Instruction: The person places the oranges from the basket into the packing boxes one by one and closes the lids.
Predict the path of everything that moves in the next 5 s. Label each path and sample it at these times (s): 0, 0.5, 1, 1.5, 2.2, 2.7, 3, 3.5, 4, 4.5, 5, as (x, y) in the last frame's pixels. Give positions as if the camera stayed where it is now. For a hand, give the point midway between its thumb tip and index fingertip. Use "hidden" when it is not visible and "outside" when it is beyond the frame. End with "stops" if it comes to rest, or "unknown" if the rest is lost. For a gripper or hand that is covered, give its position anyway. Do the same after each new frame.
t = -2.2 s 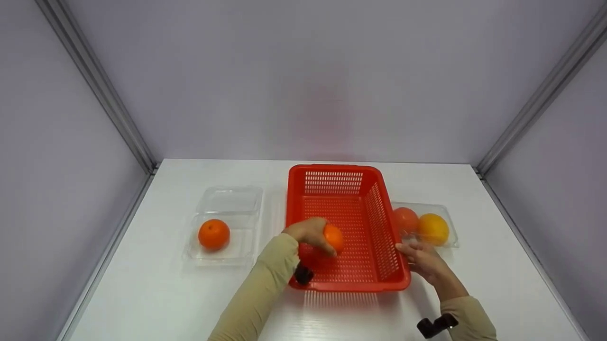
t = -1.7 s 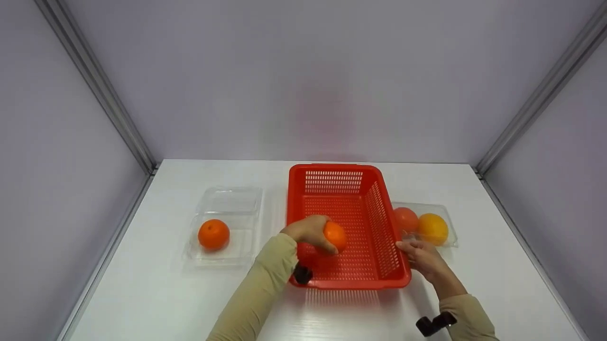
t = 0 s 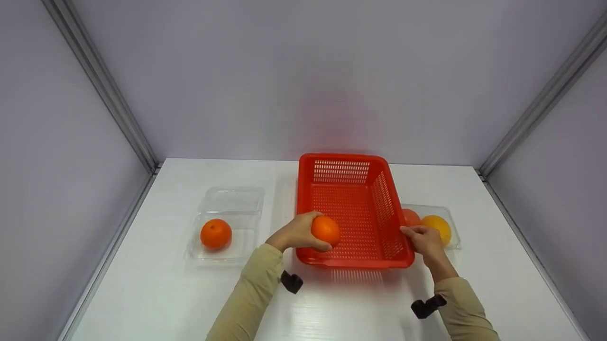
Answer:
orange: (325, 231) (323, 229) (312, 222) (301, 219) (284, 217) (277, 221) (271, 224) (256, 230) (247, 230) (241, 231) (240, 234)
left hand: (330, 230) (327, 228) (316, 220) (305, 216) (289, 213) (280, 216) (274, 219) (260, 225) (250, 225) (245, 228) (242, 230)
right hand: (401, 228) (404, 228) (409, 232) (408, 235) (397, 240) (381, 249) (372, 262) (373, 262) (369, 259) (357, 259) (342, 262)

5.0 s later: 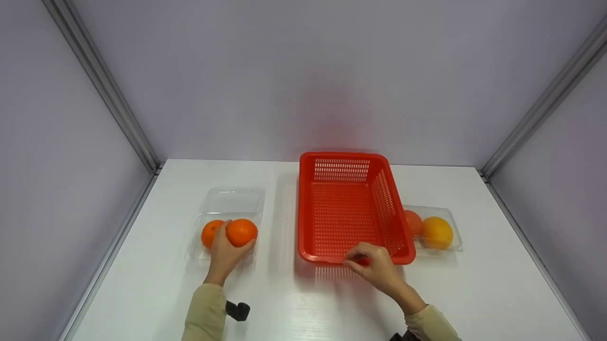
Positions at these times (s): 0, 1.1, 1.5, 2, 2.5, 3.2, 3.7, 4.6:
left hand: (244, 229) (244, 232) (245, 231) (246, 232) (246, 232) (235, 228) (213, 227) (193, 236)
right hand: (344, 259) (322, 278) (315, 288) (309, 296) (301, 292) (293, 292) (293, 288) (285, 278)

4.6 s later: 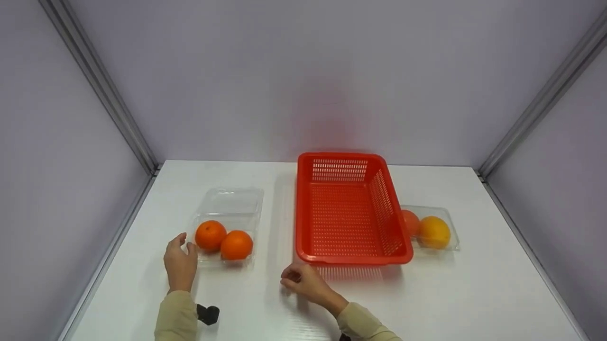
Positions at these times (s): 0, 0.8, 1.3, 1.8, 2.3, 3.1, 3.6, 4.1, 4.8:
orange: (237, 245) (237, 245) (247, 246) (252, 246) (260, 247) (264, 250) stops
clear plastic clamshell box: (227, 228) (229, 228) (237, 229) (241, 229) (249, 230) stops
left hand: (191, 236) (194, 239) (202, 239) (208, 240) (216, 242) (218, 248) (216, 244) (213, 239) (214, 229)
right hand: (283, 278) (281, 276) (281, 274) (278, 267) (278, 258) (284, 259) stops

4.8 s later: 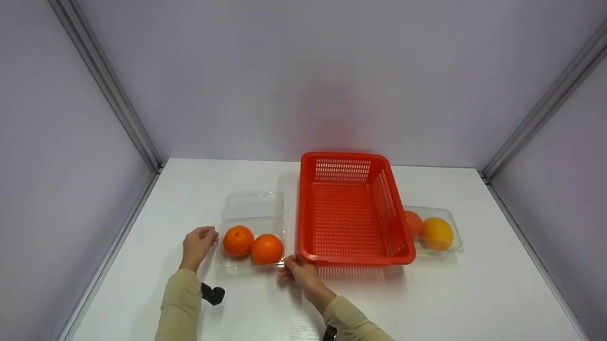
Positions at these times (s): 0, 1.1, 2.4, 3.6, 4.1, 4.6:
left hand: (217, 228) (220, 221) (228, 216) (226, 213) stops

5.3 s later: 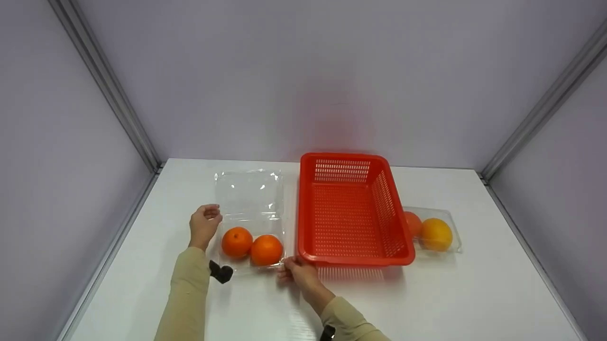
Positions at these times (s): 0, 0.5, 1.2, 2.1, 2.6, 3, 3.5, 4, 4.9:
clear plastic clamshell box: (250, 224) (250, 226) (249, 227) (249, 230) (249, 231) (250, 233) (249, 236) (250, 239) (250, 241)
left hand: (222, 209) (217, 202) (215, 195) (212, 198) (212, 202) (211, 204) (212, 206) (213, 213) (214, 231)

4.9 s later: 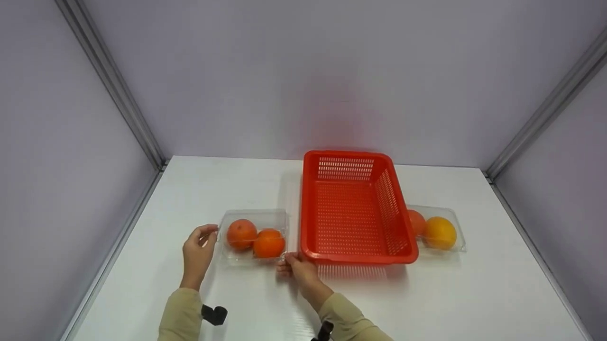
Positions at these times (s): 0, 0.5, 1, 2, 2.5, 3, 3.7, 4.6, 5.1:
left hand: (217, 228) (218, 235) (220, 239) (220, 244) (224, 242) (227, 245) stops

